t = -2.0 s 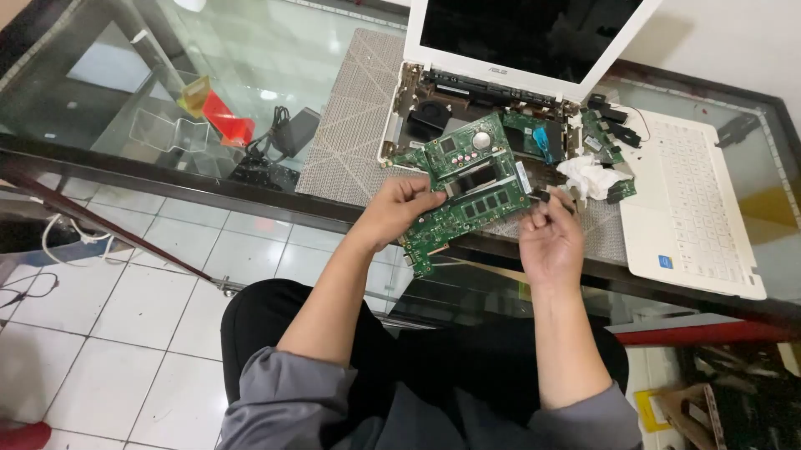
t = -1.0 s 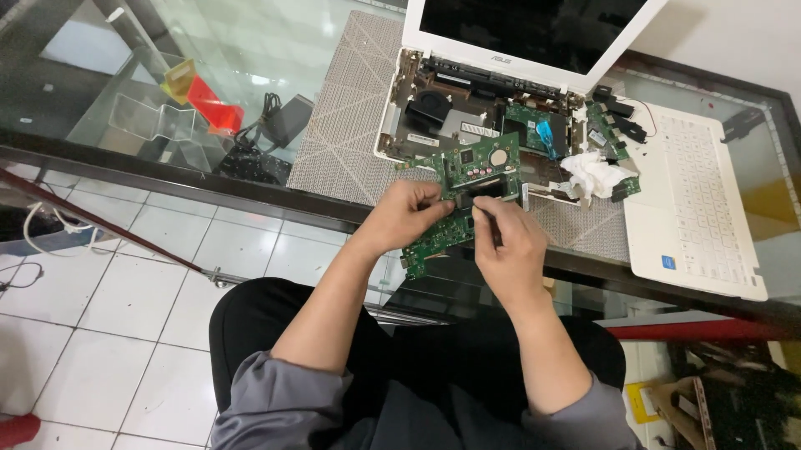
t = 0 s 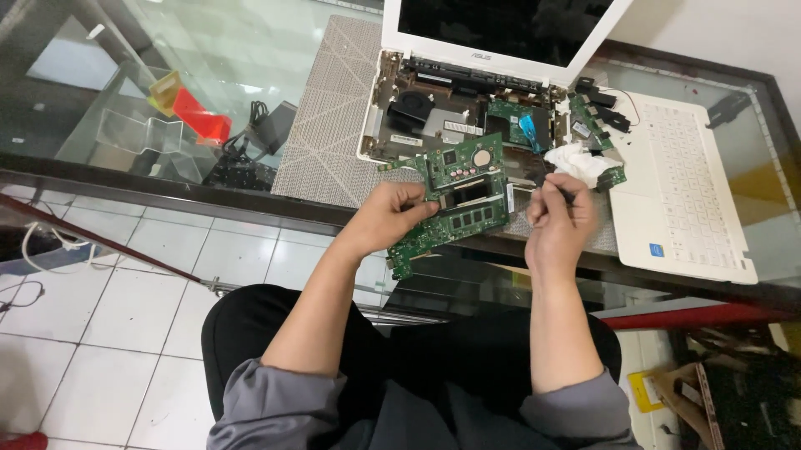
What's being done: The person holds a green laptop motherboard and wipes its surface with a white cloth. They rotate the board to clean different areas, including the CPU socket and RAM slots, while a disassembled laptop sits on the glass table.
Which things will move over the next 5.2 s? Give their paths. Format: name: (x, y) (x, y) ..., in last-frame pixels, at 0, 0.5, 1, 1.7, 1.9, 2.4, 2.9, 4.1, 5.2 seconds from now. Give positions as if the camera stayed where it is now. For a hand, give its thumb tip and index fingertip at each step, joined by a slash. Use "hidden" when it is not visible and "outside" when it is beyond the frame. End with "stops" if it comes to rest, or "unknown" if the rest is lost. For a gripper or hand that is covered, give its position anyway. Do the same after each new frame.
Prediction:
right hand: (548, 185)/(549, 181) (544, 187)/(545, 181) (543, 187)/(544, 181) (541, 187)/(542, 181) (541, 187)/(543, 181) (542, 187)/(543, 181) (546, 194)/(562, 163) (549, 197)/(577, 162) (546, 197)/(564, 163)

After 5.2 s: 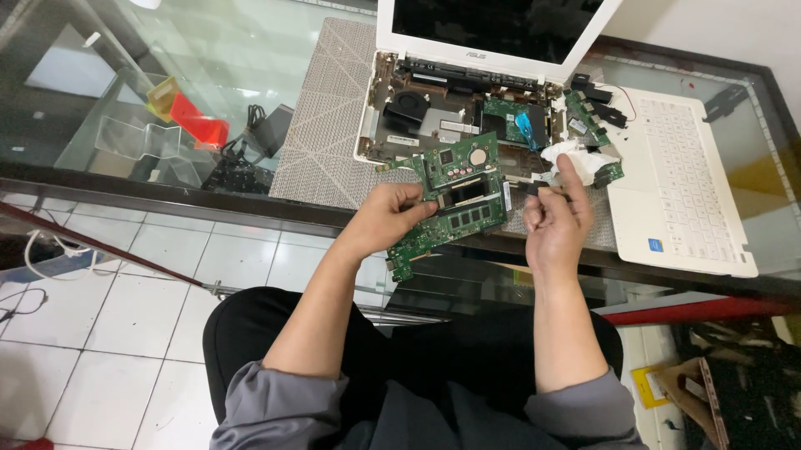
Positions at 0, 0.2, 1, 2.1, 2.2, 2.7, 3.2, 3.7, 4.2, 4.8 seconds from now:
small black brush: (539, 190) (538, 190) (537, 190) (537, 190) (536, 190) (537, 188) (533, 187) (526, 196) (507, 198) (484, 206)
right hand: (543, 194)/(561, 160) (542, 194)/(557, 160) (541, 195)/(555, 160) (539, 194)/(545, 165) (541, 194)/(543, 165) (540, 193)/(538, 175) (540, 192)/(538, 178) (519, 194)/(516, 184) (503, 197)/(502, 184) (468, 196)/(468, 190)

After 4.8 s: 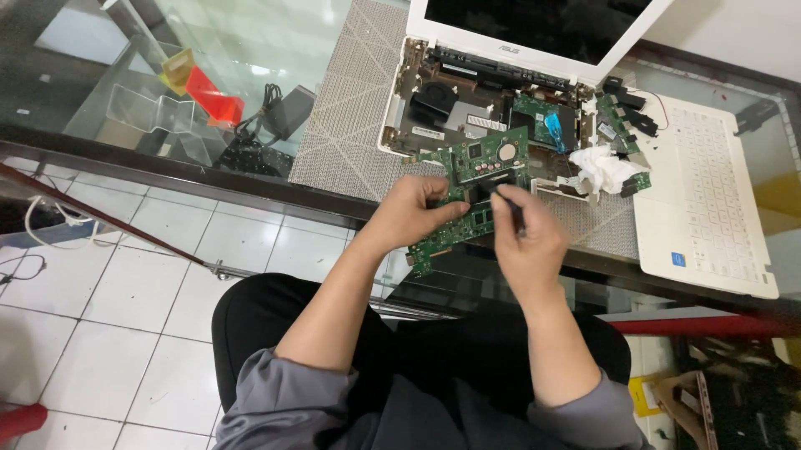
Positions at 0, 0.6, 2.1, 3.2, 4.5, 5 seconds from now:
green laptop motherboard: (473, 196) (473, 198) (503, 171) (498, 169) (501, 177) (502, 179)
small black brush: (512, 207) (570, 187) hidden hidden hidden hidden
left hand: (464, 210)/(430, 217) (462, 209)/(429, 217) (445, 191)/(441, 179) (433, 168)/(437, 166) (444, 196)/(437, 183) (449, 197)/(442, 181)
right hand: (496, 197)/(497, 190) (568, 181)/(562, 168) (558, 189)/(558, 178) (561, 186)/(554, 183) (551, 200)/(550, 186) (551, 204)/(551, 191)

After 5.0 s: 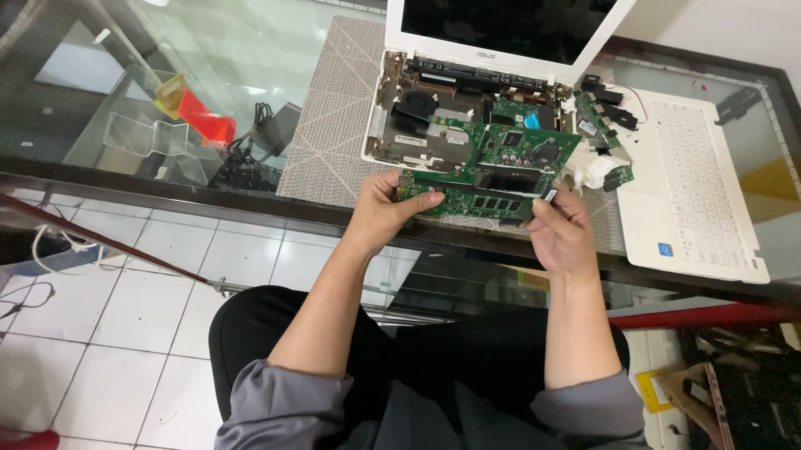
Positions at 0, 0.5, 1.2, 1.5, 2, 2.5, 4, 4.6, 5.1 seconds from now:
green laptop motherboard: (486, 181) (479, 184) (468, 210) (468, 209) (485, 204) (496, 202) (468, 187) stops
left hand: (434, 202)/(428, 187) (445, 195)/(437, 181) (447, 209)/(446, 206) (446, 211)/(446, 207) (425, 178)/(428, 185) (468, 221)/(490, 209) (443, 194)/(438, 190) stops
right hand: (535, 202)/(534, 190) (533, 198)/(529, 185) (531, 209)/(524, 208) (528, 207)/(519, 206) (538, 188)/(532, 187) (557, 180)/(538, 172) (524, 208)/(522, 209) (511, 216)/(519, 209) (512, 216)/(519, 208)

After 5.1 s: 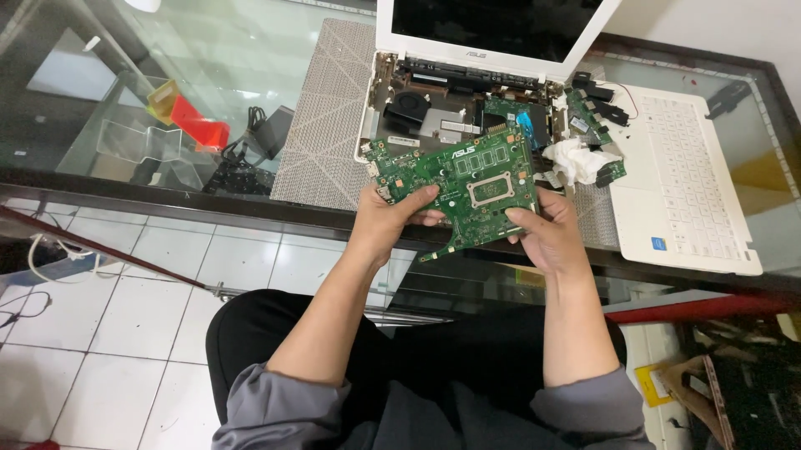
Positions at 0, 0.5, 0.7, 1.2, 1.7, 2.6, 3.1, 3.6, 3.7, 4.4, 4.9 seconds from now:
left hand: (435, 191)/(431, 187) (426, 180)/(424, 188) (426, 176)/(424, 189) (427, 182)/(424, 191) (432, 185)/(428, 186) (429, 182)/(428, 189) (433, 182)/(428, 190) (428, 184)/(424, 191) (433, 187)/(428, 190) (428, 181)/(426, 190) (427, 182)/(426, 189)

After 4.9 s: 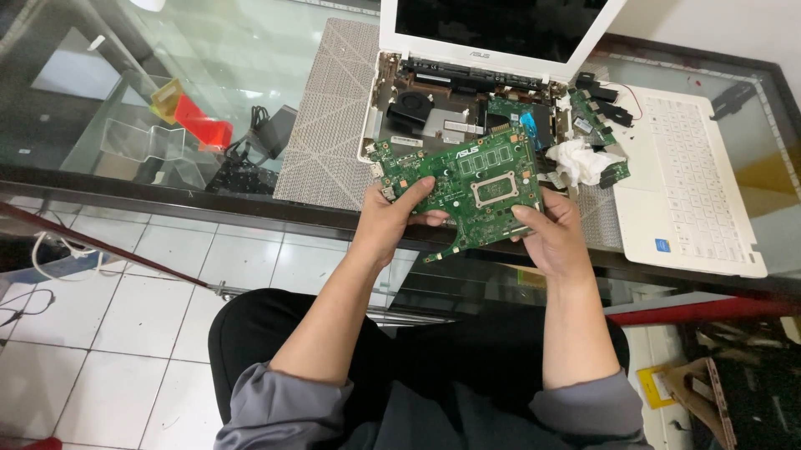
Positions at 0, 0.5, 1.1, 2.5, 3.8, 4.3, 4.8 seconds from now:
small black brush: hidden hidden hidden hidden (553, 157) (606, 164) (507, 190)
left hand: (430, 181)/(430, 188) (431, 181)/(430, 190) (430, 181)/(429, 189) (432, 181)/(432, 190) (440, 191)/(439, 195) stops
right hand: (512, 210)/(517, 206) (513, 208)/(515, 206) (514, 207)/(516, 206) (514, 204)/(517, 206) (501, 179)/(551, 141) (593, 158)/(603, 135) (490, 185)/(488, 168)

